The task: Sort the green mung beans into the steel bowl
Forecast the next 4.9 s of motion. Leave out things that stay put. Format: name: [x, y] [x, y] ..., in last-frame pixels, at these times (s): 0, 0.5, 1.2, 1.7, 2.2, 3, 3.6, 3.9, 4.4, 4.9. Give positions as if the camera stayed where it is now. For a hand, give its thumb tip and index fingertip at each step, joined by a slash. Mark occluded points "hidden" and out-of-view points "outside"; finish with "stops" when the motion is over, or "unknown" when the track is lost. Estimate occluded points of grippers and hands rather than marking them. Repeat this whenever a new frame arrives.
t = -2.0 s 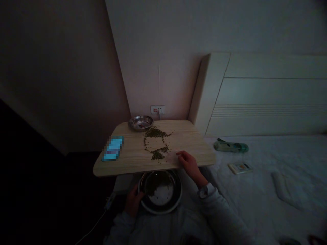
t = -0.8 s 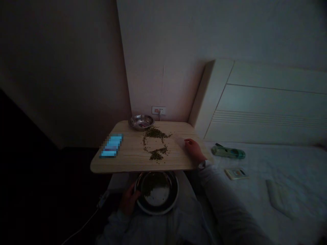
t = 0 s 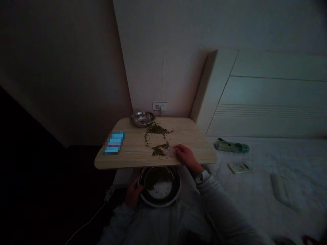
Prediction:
clear plastic scraper: [170, 151] [168, 151] [172, 157] [172, 160] [173, 156] [179, 150] [179, 155] [171, 157] [168, 157] [158, 160]
right hand: [177, 150]/[174, 149] [174, 151]/[170, 150] [178, 157]/[175, 156] [178, 160]/[175, 158] [179, 155]/[176, 154] [186, 149]/[183, 148] [186, 154]/[183, 152] [179, 157]/[175, 156] [174, 155]/[171, 154] [165, 158]/[161, 157]

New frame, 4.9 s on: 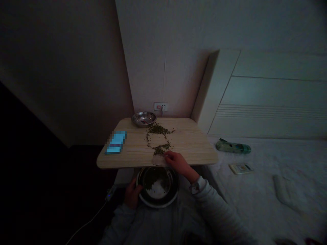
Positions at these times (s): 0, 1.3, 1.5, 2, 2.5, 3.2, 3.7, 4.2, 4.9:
clear plastic scraper: [159, 160] [159, 149] [159, 150] [159, 151] [161, 152] stops
right hand: [166, 158]/[162, 157] [164, 147]/[163, 148] [164, 149]/[162, 148] [164, 149]/[162, 149] [168, 152]/[166, 152] stops

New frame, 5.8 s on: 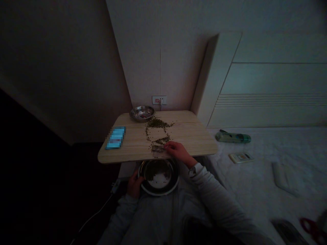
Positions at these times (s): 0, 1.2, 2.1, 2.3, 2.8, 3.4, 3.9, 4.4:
clear plastic scraper: [159, 148] [159, 149] [159, 149] [159, 149] [159, 149] [165, 142] [175, 134] [162, 146]
right hand: [166, 148]/[164, 148] [165, 148]/[164, 149] [165, 149]/[164, 149] [166, 149]/[163, 149] [166, 148]/[163, 149] [170, 141]/[169, 142] [182, 134]/[182, 133] [168, 146]/[167, 146]

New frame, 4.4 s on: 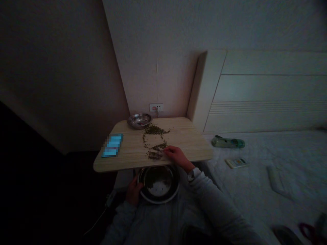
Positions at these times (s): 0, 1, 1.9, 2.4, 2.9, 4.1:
right hand: [165, 152]/[164, 153] [170, 147]/[169, 149] [165, 153]/[163, 154] [162, 148]/[160, 150] [164, 148]/[162, 150] [166, 149]/[164, 150]

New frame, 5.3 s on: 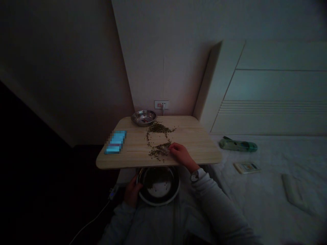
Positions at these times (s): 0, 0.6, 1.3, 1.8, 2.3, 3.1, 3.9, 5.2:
clear plastic scraper: [165, 149] [165, 150] [165, 150] [163, 158] [164, 151] stops

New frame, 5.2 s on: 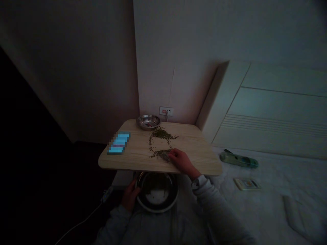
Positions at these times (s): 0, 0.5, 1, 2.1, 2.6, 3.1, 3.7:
clear plastic scraper: [165, 155] [164, 147] [180, 142] [173, 155] [175, 154] [171, 156] [170, 157]
right hand: [169, 155]/[170, 157] [168, 146]/[168, 147] [185, 142]/[184, 143] [177, 158]/[177, 154] [180, 156]/[179, 153] [176, 157]/[173, 154] [176, 158]/[172, 155]

